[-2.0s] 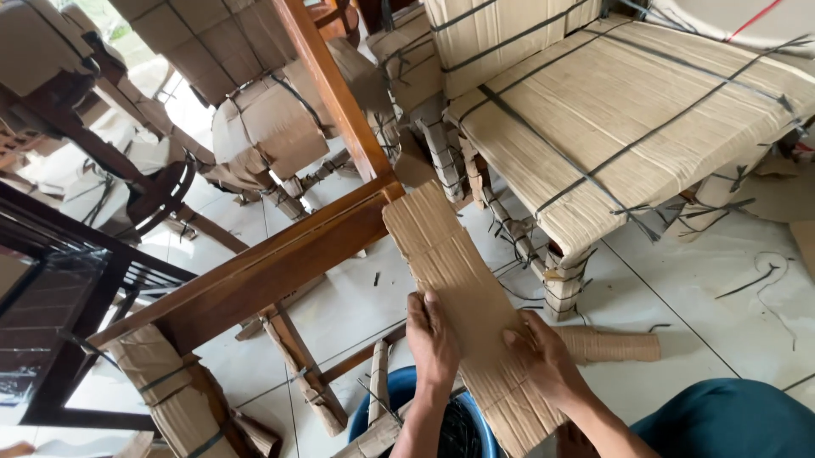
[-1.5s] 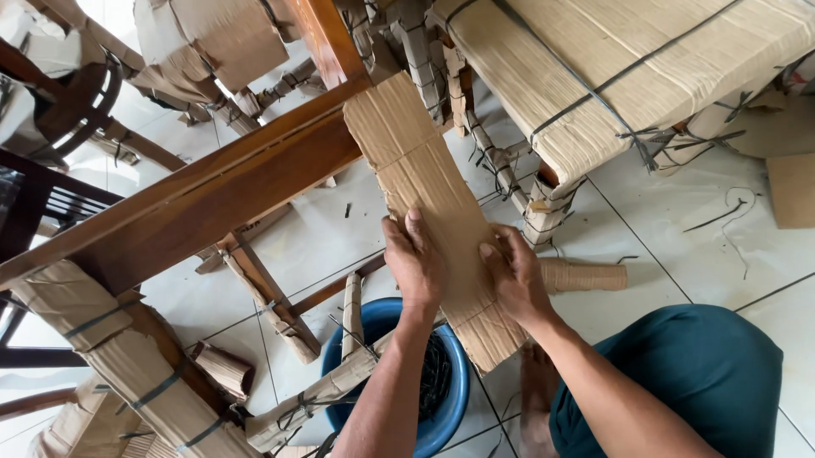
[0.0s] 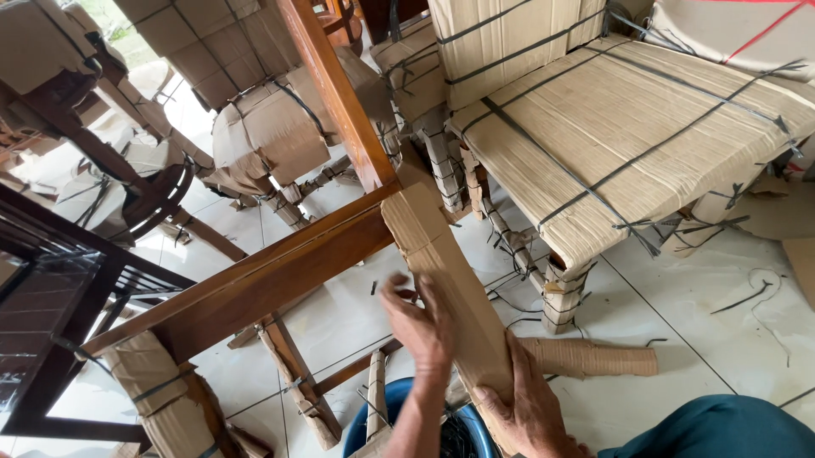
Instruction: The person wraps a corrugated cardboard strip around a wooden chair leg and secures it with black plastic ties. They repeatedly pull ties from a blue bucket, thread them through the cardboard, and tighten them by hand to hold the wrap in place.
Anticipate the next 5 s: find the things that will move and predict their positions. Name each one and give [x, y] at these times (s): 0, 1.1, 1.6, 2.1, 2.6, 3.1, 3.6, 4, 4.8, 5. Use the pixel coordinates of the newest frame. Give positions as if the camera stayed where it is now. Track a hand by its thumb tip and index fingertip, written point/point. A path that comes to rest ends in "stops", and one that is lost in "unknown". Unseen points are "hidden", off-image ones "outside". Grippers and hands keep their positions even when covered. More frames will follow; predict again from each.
corrugated cardboard strip: [458, 305] [457, 297] [455, 313] [457, 307] [462, 302] [455, 293] [455, 293] [453, 289] [446, 285] [446, 278]
left hand: [423, 280]/[405, 278] [403, 201]/[400, 201] [448, 273]/[411, 266] [430, 273]/[428, 276] [431, 277]/[437, 277] [433, 277]/[445, 283] [441, 274]/[468, 299] [449, 274]/[468, 293] [443, 289]/[458, 302] [461, 290]/[458, 296]
right hand: [480, 389]/[512, 333] [470, 389]/[512, 336] [476, 377]/[485, 332] [472, 406]/[507, 333] [481, 356]/[498, 312] [471, 308]/[455, 312] [482, 391]/[503, 359] [495, 396]/[495, 371] [496, 397]/[501, 368] [497, 398]/[497, 374]

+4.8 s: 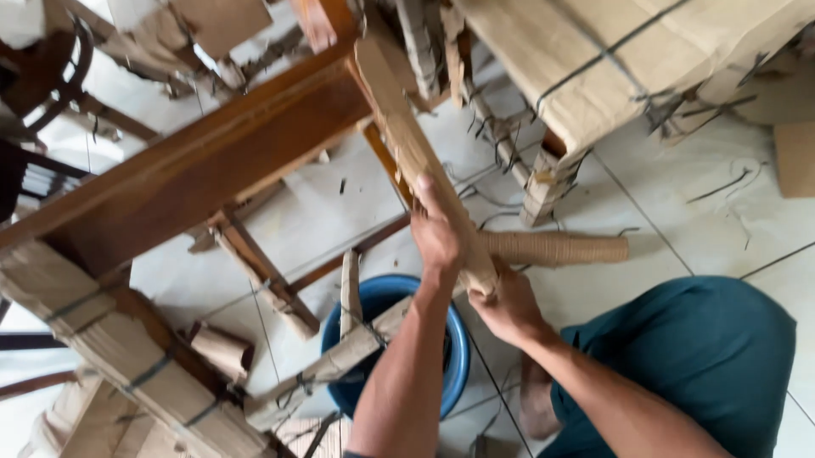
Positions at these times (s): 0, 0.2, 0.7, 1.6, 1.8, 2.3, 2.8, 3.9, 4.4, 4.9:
corrugated cardboard strip: [424, 172] [425, 163] [425, 158] [460, 169] [453, 174] [466, 182] [451, 170] [448, 192] stops
left hand: [422, 176]/[438, 192] [444, 175]/[439, 184] [502, 340]/[461, 309] [498, 320]/[479, 294] [499, 317]/[477, 292] [493, 316]/[479, 292] [504, 319]/[482, 292] [508, 326]/[486, 297] [504, 316]/[485, 298] [478, 307]/[483, 308]
right hand: [476, 289]/[482, 260] [477, 290]/[477, 267] [471, 291]/[473, 262] [510, 309]/[508, 307] [513, 329]/[511, 330] [489, 367]/[488, 374] [514, 342]/[512, 352] [506, 288]/[492, 282] [507, 282]/[499, 291] [510, 281]/[498, 293]

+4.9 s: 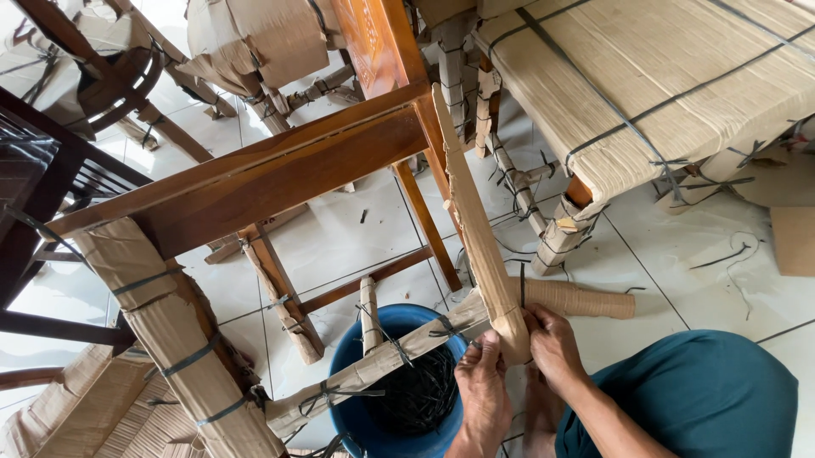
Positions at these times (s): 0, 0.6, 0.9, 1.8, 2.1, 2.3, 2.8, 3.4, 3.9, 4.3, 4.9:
black plastic tie: [523, 290] [529, 292] [530, 303] [527, 307] [524, 314] [528, 314] [524, 317] [520, 311] [551, 307] [540, 330] [536, 327]
left hand: [492, 333]/[496, 335] [484, 350]/[498, 361] [523, 373]/[523, 385] [528, 316]/[529, 331] [523, 326]/[526, 341] [526, 330]/[522, 339] [526, 327]/[533, 328] [519, 333]/[532, 326] [515, 332]/[527, 328] [527, 339]/[537, 334] [515, 321]/[521, 331]
right hand: [523, 313]/[512, 323] [522, 312]/[509, 314] [522, 312]/[520, 324] [539, 332]/[532, 332] [547, 334]/[538, 331] [543, 334]/[537, 329] [536, 338]/[535, 331] [540, 314]/[529, 308] [575, 286]/[564, 292] [555, 337]/[565, 348] [556, 318]/[556, 336]

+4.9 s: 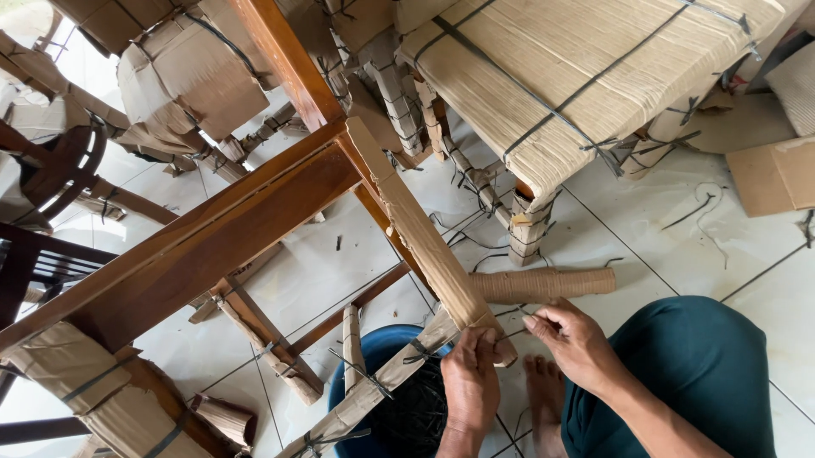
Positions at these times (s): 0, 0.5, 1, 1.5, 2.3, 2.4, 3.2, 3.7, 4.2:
black plastic tie: [509, 333] [509, 335] [493, 341] [496, 352] [499, 337] [496, 337] [492, 359] [486, 360] [492, 346]
left hand: [487, 333]/[495, 341] [491, 334]/[500, 344] [486, 333]/[493, 341] [479, 354]/[483, 353] [500, 349]/[501, 341] [487, 343]/[494, 338] [511, 373]/[491, 360] [480, 368]/[477, 389] [475, 374]/[480, 379]
right hand: [527, 320]/[533, 337] [540, 328]/[531, 293] [506, 350]/[497, 334] [498, 349]/[506, 365] [501, 344]/[497, 352] [501, 348]/[500, 355] [501, 356]/[499, 364] [496, 361]/[492, 363] [524, 312]/[528, 323]

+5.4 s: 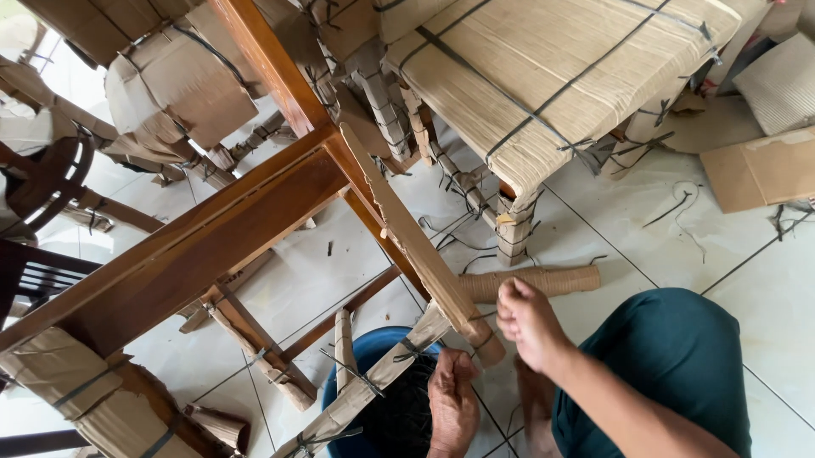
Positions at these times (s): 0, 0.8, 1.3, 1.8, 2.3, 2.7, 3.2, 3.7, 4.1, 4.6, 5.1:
black plastic tie: [481, 317] [497, 344] [486, 339] [479, 341] [472, 348] [471, 352] [479, 344] stops
left hand: [459, 358]/[468, 374] [475, 353]/[477, 355] [467, 357]/[471, 359] [475, 364]/[478, 372] [463, 355]/[465, 357] [475, 361]/[457, 357] [460, 372]/[470, 372] [459, 370]/[466, 369] [450, 340]/[463, 352] [386, 199]/[364, 210] [370, 172]/[374, 195]
right hand: [498, 296]/[506, 305] [568, 364]/[597, 377] [512, 347]/[523, 354] [502, 385]/[468, 345] [497, 375]/[472, 343] [475, 355]/[475, 353] [491, 318]/[493, 330] [494, 298]/[496, 308] [441, 239]/[424, 220] [386, 256]/[382, 219] [379, 270]/[374, 234]

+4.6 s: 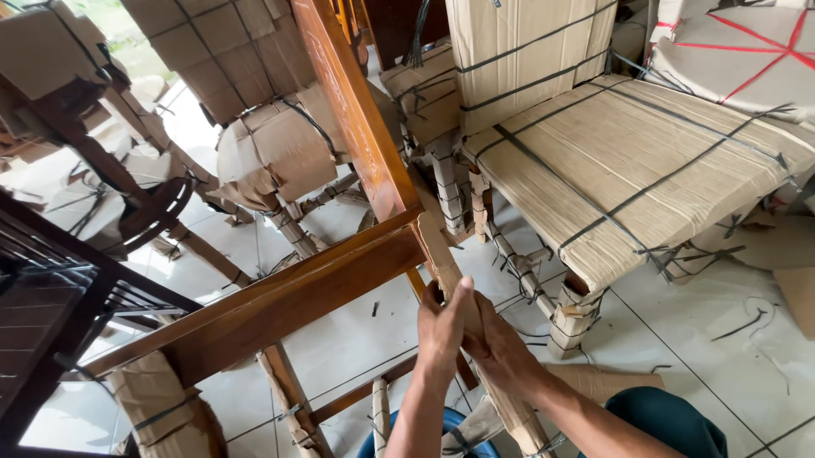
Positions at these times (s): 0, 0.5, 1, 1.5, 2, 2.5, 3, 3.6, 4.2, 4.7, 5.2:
corrugated cardboard strip: [479, 333] [480, 334] [475, 325] [482, 329] [475, 317] [476, 327] [470, 318] [465, 306] [462, 304] [476, 314] [485, 327]
black plastic tie: hidden hidden hidden hidden hidden hidden hidden hidden hidden outside [431, 329]
left hand: [471, 278]/[438, 282] [454, 249]/[449, 269] [432, 255]/[444, 274] [431, 258]/[452, 274] [434, 261]/[450, 265] [446, 292]/[460, 290] outside outside outside [441, 407]/[452, 422] [419, 339]/[426, 340]
right hand: [457, 331]/[455, 294] [449, 344]/[445, 307] [474, 372]/[478, 345] [496, 246]/[470, 252] [420, 241]/[426, 255] [429, 269]/[434, 273] [466, 331]/[467, 317] [461, 328]/[462, 319] [465, 330]/[467, 320] [468, 326]/[470, 319] [475, 326]/[469, 319]

